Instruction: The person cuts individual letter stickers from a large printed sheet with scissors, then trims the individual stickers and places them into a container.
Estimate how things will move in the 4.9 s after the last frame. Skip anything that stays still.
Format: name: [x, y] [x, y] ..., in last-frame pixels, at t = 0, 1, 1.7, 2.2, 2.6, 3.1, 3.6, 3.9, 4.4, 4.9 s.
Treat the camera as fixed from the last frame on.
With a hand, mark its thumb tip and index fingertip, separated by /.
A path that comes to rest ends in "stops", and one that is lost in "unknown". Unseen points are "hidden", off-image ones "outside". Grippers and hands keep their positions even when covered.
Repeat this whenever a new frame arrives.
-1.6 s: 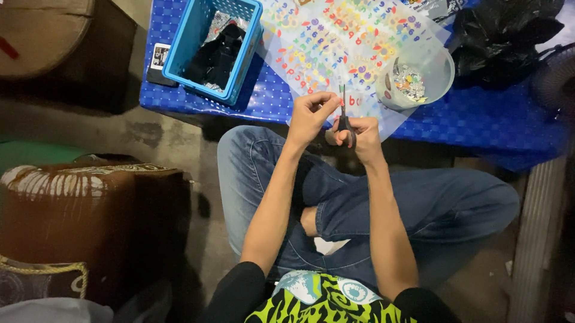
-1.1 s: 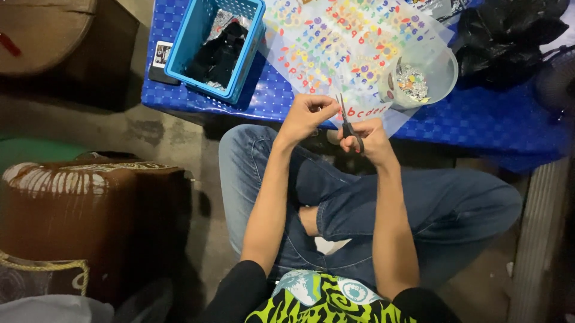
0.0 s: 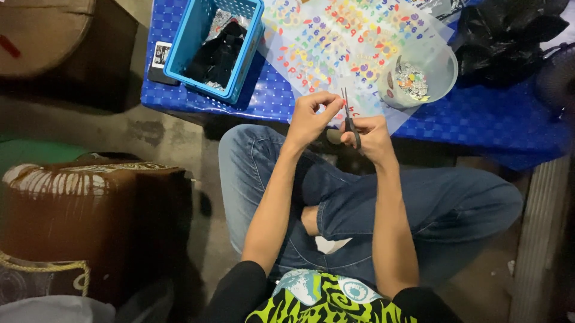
black-handled scissors: [349, 121] [352, 124] [350, 117] [353, 117] [383, 102] [368, 103] [382, 102] [381, 103] [373, 118] [369, 105]
clear strip of red letter stickers: [356, 115] [348, 122] [342, 121] [334, 127] [339, 129] [337, 141] [335, 141] [335, 142] [341, 133] [339, 130]
left hand: [341, 101]/[343, 106] [339, 106]/[340, 109] [345, 99]/[346, 98] [344, 107]/[345, 109] [343, 106]/[344, 106] [345, 102]/[347, 104] [348, 106]/[348, 106] [352, 109]/[352, 110] [350, 110]/[351, 109] [347, 110]/[350, 108]
right hand: [336, 136]/[342, 135] [344, 140]/[348, 141] [336, 130]/[341, 132] [340, 128]/[344, 131] [356, 104]/[366, 99] [344, 112]/[352, 103] [356, 106]/[366, 99] [357, 106]/[368, 97] [354, 112]/[361, 101] [351, 109]/[360, 99]

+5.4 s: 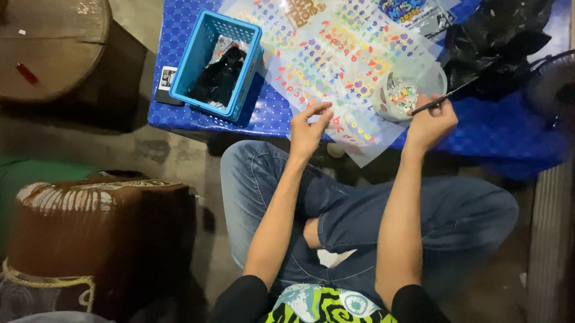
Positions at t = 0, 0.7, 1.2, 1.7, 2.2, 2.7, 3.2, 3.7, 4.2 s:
black-handled scissors: [438, 100] [369, 113] [390, 111] [396, 111] [327, 143] [333, 134] stops
clear strip of red letter stickers: [334, 124] [331, 116] [345, 114] [346, 103] [314, 91] [344, 102] [333, 100] [343, 109] [345, 109]
left hand: [330, 113]/[329, 106] [309, 106]/[297, 92] [321, 113]/[317, 97] [316, 111]/[318, 107] [304, 103]/[304, 103] [325, 112]/[322, 106] [326, 113]/[325, 105] [325, 113]/[322, 102] [326, 112]/[320, 98]
right hand: [422, 97]/[433, 95] [345, 120]/[356, 111] [364, 110]/[380, 103] [375, 103]/[388, 100] [316, 157]/[322, 149] [318, 148]/[326, 140] [321, 145]/[331, 142] [321, 145]/[332, 148] [322, 144]/[332, 149]

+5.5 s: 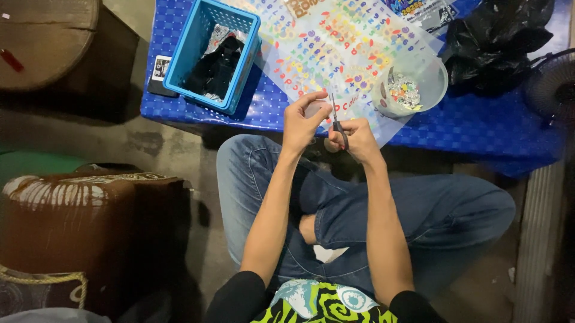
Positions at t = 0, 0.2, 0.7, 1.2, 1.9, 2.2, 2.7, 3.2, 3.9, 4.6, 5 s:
black-handled scissors: [337, 125] [336, 125] [335, 123] [335, 124] [374, 104] [367, 109] [332, 126] [335, 125] stops
clear strip of red letter stickers: [347, 102] [346, 101] [341, 102] [337, 104] [346, 110] [340, 96] [309, 88] [323, 89] [322, 91] stops
left hand: [329, 109]/[325, 94] [328, 109]/[324, 94] [330, 109]/[327, 97] [331, 110]/[328, 99] [341, 115]/[338, 109] [344, 116]/[340, 114] [318, 98]/[316, 99] [331, 103]/[328, 104] [332, 106]/[331, 109] stops
right hand: [325, 134]/[333, 143] [326, 133]/[335, 141] [323, 133]/[333, 141] [319, 134]/[330, 139] [353, 107]/[358, 99] [344, 110]/[355, 102] [315, 137]/[325, 130] [317, 132]/[326, 137] [321, 134]/[330, 142] stops

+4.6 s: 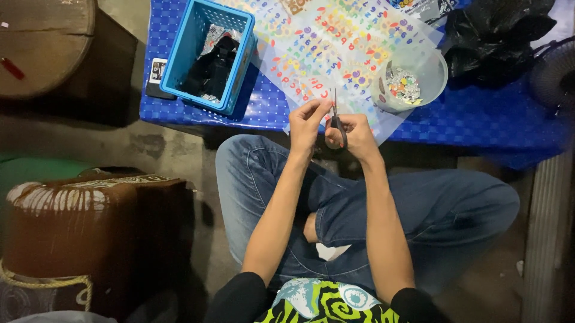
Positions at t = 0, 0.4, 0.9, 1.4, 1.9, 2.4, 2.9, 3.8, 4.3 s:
clear strip of red letter stickers: [319, 89] [319, 89] [320, 86] [321, 87] [320, 88] [324, 85] [333, 85] [334, 96] [336, 96]
right hand: [319, 130]/[331, 140] [320, 131]/[332, 140] [323, 131]/[330, 138] [325, 134]/[338, 144] [324, 136]/[341, 147] [327, 132]/[341, 142] [325, 136]/[338, 144] [329, 138]/[344, 147] [328, 134]/[346, 144]

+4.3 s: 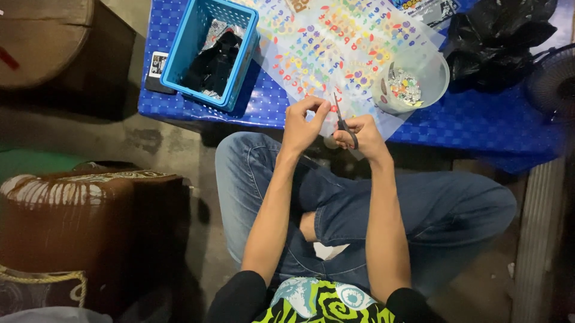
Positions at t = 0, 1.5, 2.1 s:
clear strip of red letter stickers: [338, 96] [359, 89] [356, 99]
left hand: [327, 103]/[330, 109] [336, 106]/[334, 97] [333, 106]/[335, 108]
right hand: [328, 134]/[346, 145] [327, 132]/[334, 133] [327, 136]/[338, 143]

